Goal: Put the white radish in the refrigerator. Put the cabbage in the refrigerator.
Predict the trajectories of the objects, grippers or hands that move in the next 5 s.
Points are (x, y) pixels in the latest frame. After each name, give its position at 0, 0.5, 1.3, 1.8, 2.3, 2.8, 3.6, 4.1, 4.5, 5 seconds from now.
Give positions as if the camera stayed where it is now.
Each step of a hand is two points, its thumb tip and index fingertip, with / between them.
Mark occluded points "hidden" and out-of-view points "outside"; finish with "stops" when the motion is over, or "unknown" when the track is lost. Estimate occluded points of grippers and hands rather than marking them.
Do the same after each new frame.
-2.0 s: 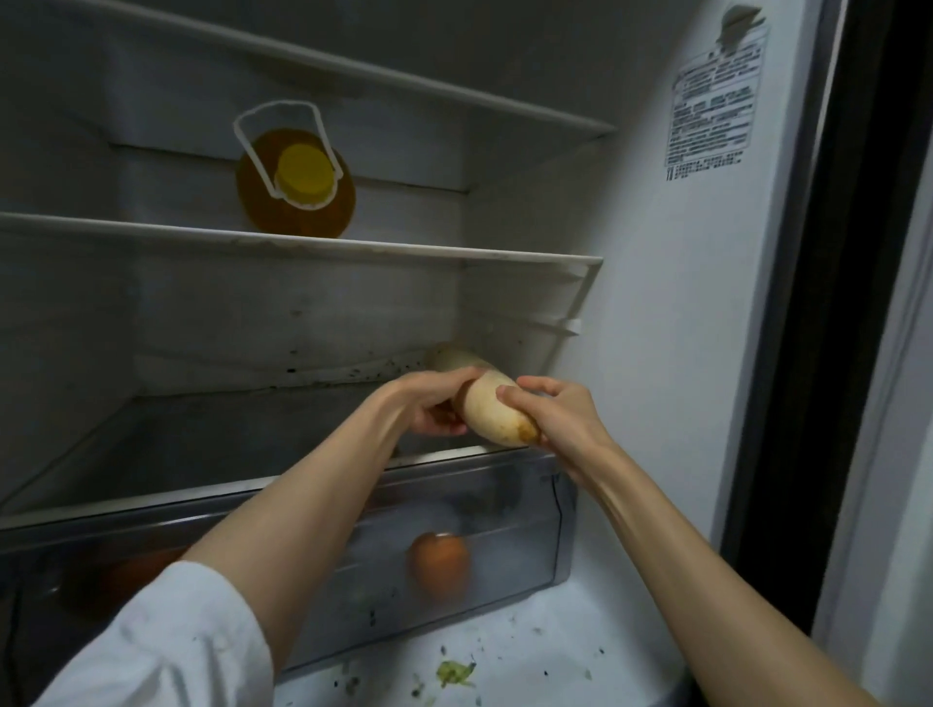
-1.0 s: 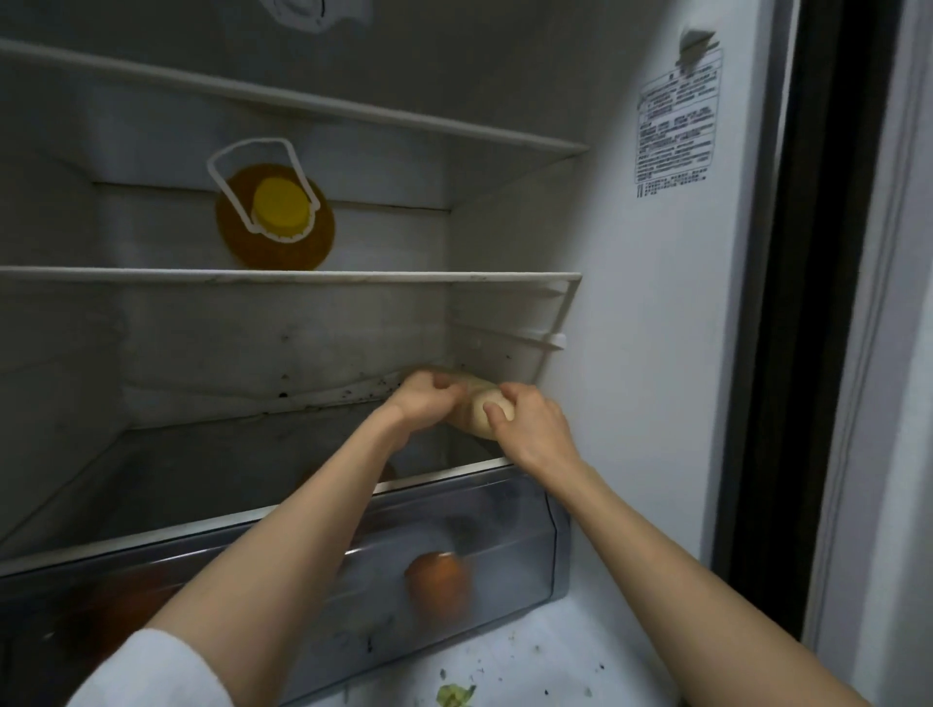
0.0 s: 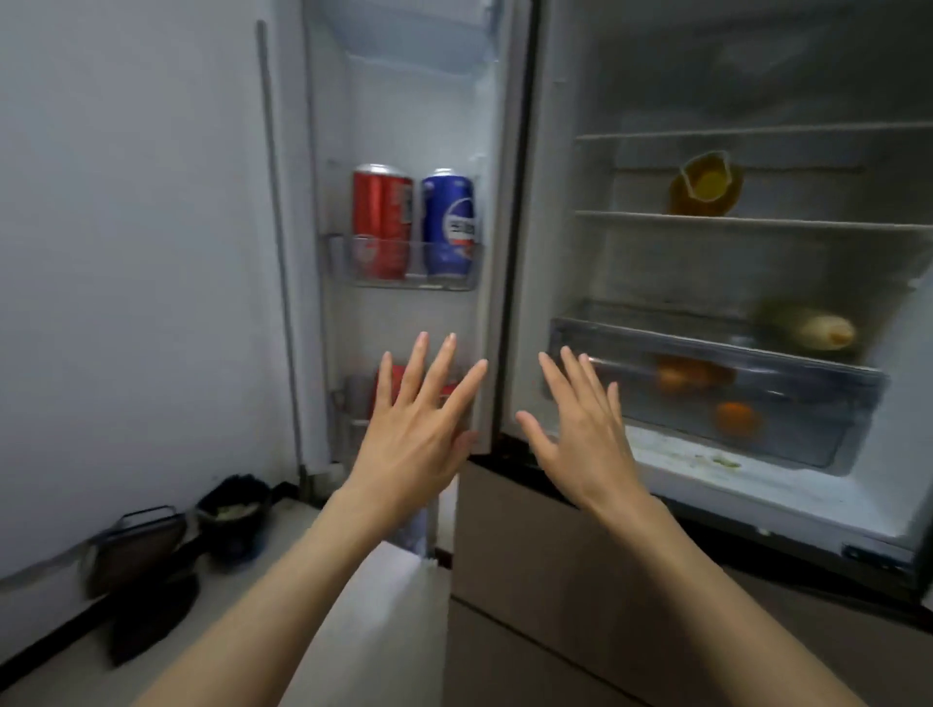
left hand: (466, 442)/(476, 366) outside unknown
right hand: (517, 406)/(542, 342) outside unknown

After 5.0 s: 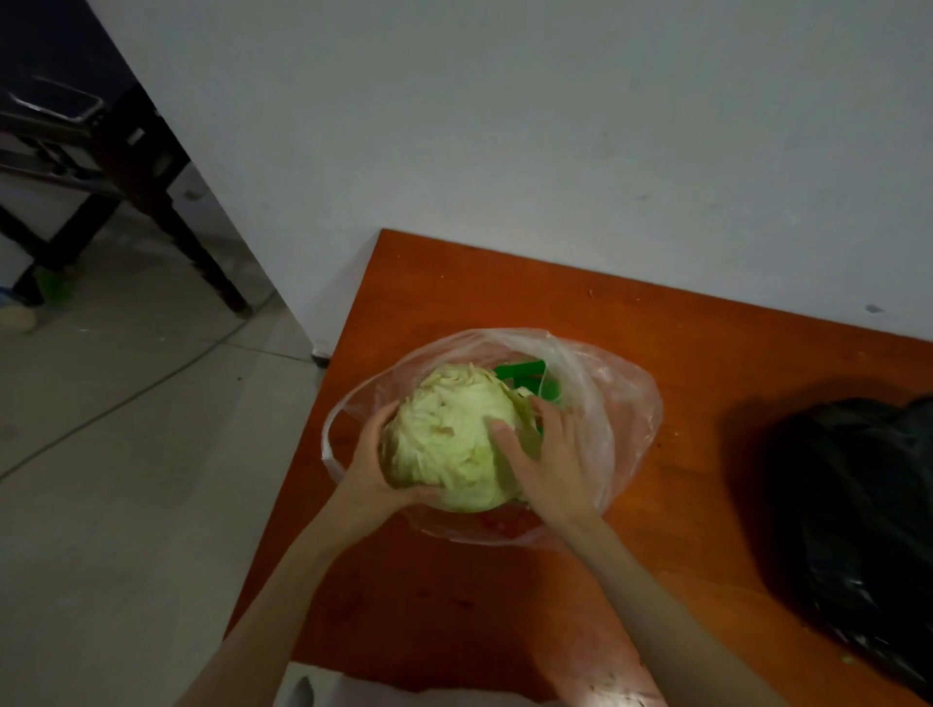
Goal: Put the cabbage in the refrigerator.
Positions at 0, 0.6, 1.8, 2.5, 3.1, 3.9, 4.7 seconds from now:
green cabbage: (459, 437) (446, 461) hidden hidden hidden hidden hidden
left hand: (450, 494)/(407, 399) (418, 488)/(391, 417) unknown
right hand: (493, 419)/(526, 389) (450, 457)/(505, 417) unknown

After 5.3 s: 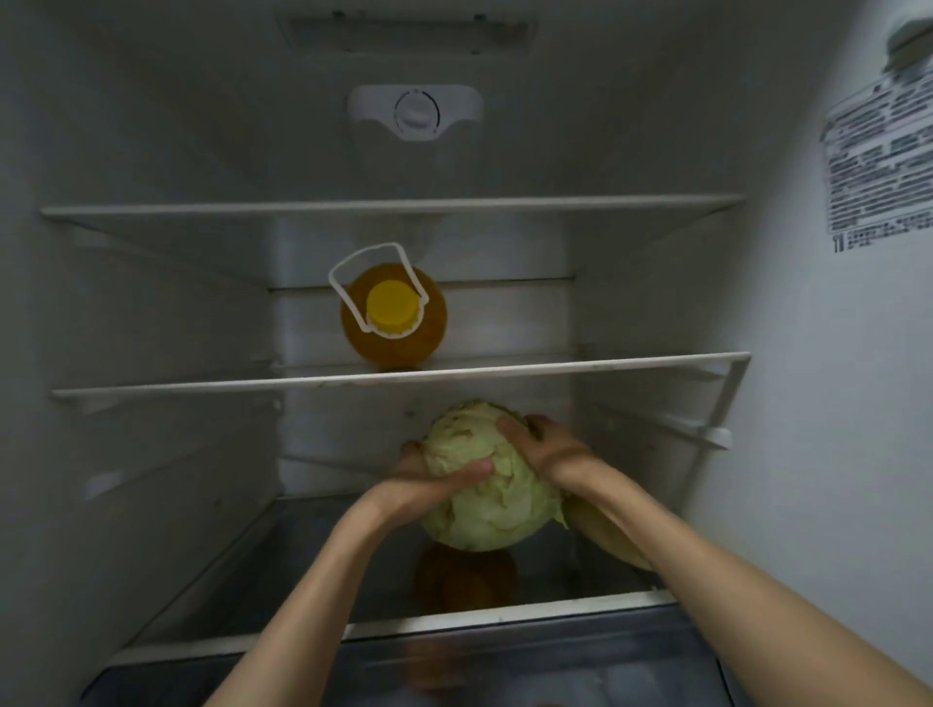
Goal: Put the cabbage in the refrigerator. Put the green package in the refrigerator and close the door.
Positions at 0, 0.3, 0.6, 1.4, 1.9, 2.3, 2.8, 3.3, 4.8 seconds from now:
green cabbage: (485, 477) (480, 476) (483, 477) (519, 553) (519, 553) hidden hidden hidden hidden
left hand: (493, 459)/(432, 438) (481, 460)/(440, 415) (476, 464)/(437, 411) outside unknown
right hand: (494, 414)/(508, 422) (499, 431)/(502, 405) (515, 464)/(517, 432) outside unknown

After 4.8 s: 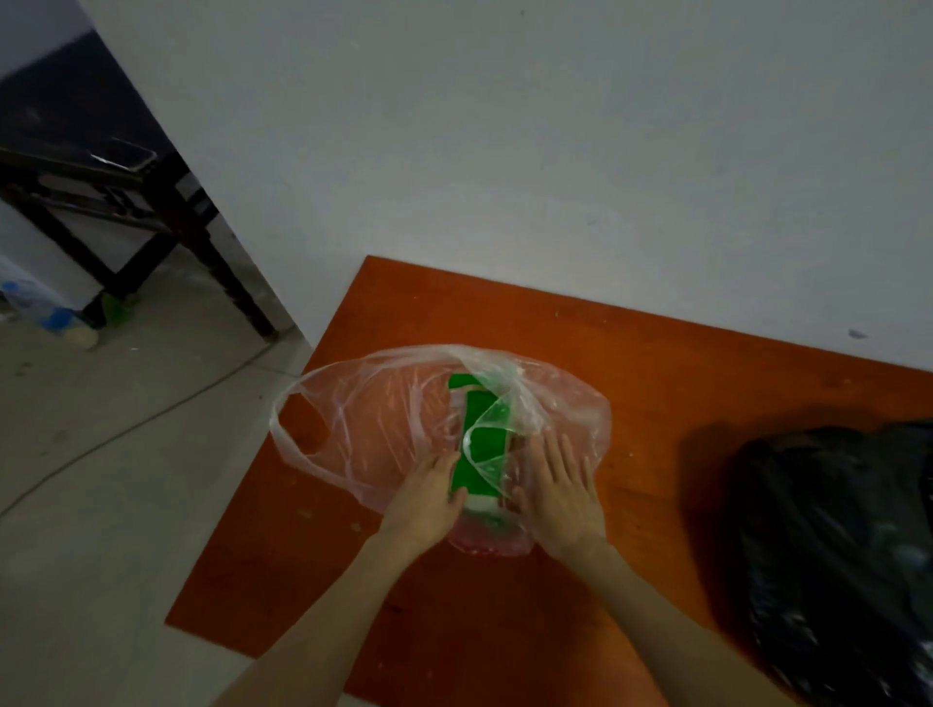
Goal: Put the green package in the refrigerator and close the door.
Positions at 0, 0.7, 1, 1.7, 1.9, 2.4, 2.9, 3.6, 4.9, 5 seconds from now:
green package: (483, 442) (484, 439) (478, 438) (462, 419) (453, 415) (435, 411) (615, 499) outside hidden hidden
large clear plastic bag with red print: (445, 437) (451, 439) (459, 443) (450, 435) (453, 435) (412, 492) (412, 492) outside outside outside
left hand: (466, 483)/(459, 445) (508, 495)/(451, 449) (495, 489)/(449, 457) (446, 422)/(440, 425) (428, 411)/(421, 393) (418, 379)/(416, 338) unknown
right hand: (510, 476)/(537, 424) (517, 482)/(536, 442) (518, 484)/(538, 439) (526, 476)/(532, 441) (521, 473)/(529, 441) (515, 403)/(527, 373) (568, 538)/(619, 476) unknown

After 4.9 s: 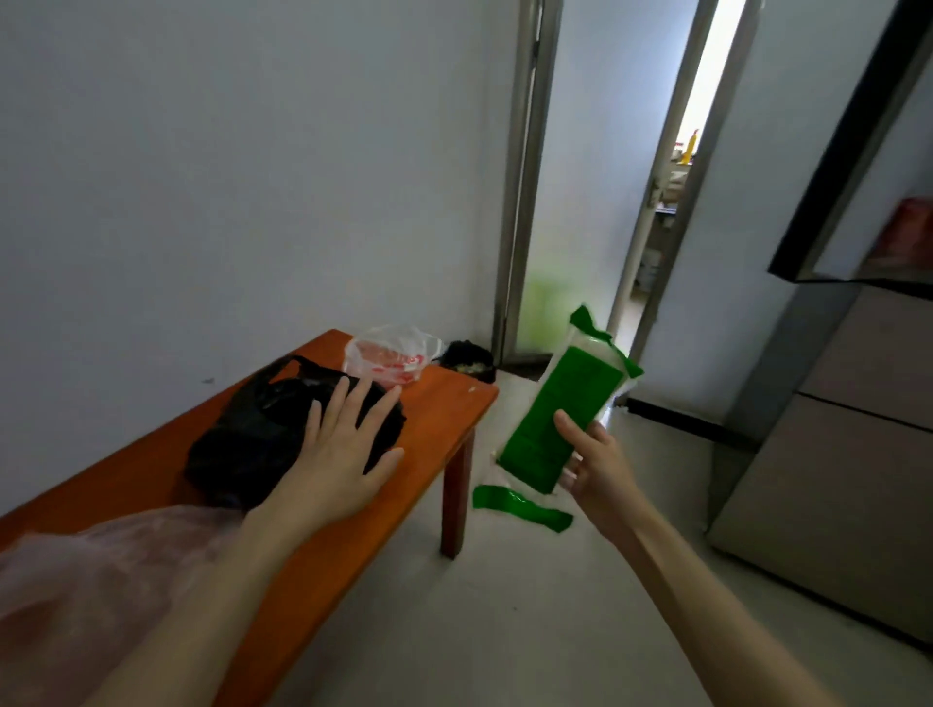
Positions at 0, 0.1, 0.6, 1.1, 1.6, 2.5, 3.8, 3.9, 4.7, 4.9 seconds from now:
green package: (561, 418) (657, 422) outside outside outside outside outside stops
left refrigerator door: (867, 146) (867, 146) (867, 146) (867, 146) (867, 146) (867, 146) (867, 146) (867, 146) (867, 146) (912, 85)
left hand: (403, 441)/(397, 378) (490, 434)/(484, 369) (887, 408)/(878, 356) outside outside outside outside outside outside outside
right hand: (552, 419)/(550, 406) (655, 418)/(641, 408) outside outside outside outside outside outside outside outside

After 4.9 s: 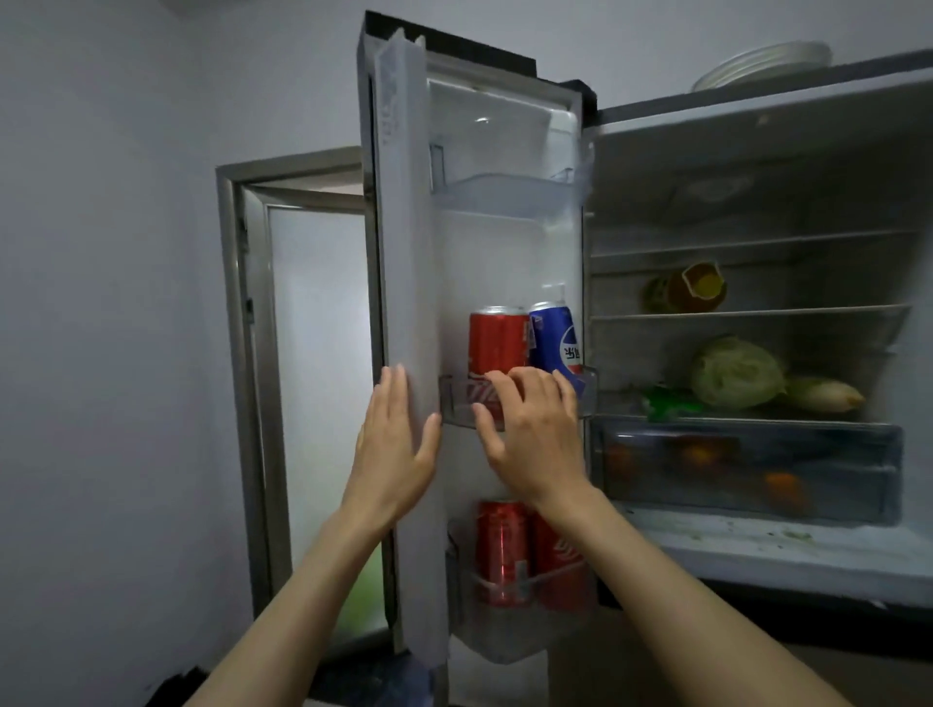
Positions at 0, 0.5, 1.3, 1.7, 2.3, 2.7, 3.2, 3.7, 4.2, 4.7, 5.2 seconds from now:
left refrigerator door: (466, 350) (521, 357) (639, 352) (625, 342) (623, 340) stops
left hand: (433, 409)/(396, 359) (529, 453)/(530, 393) (721, 488)/(729, 419) (734, 464)/(757, 413) (734, 464)/(753, 412) (812, 501)/(831, 444) outside outside outside (884, 457)/(866, 397) (714, 414)/(716, 367)
right hand: (479, 406)/(489, 382) (604, 408)/(624, 369) (766, 488)/(797, 417) (781, 456)/(798, 403) (781, 451)/(806, 432) (917, 490)/outside outside outside outside outside (821, 394)/(820, 356)

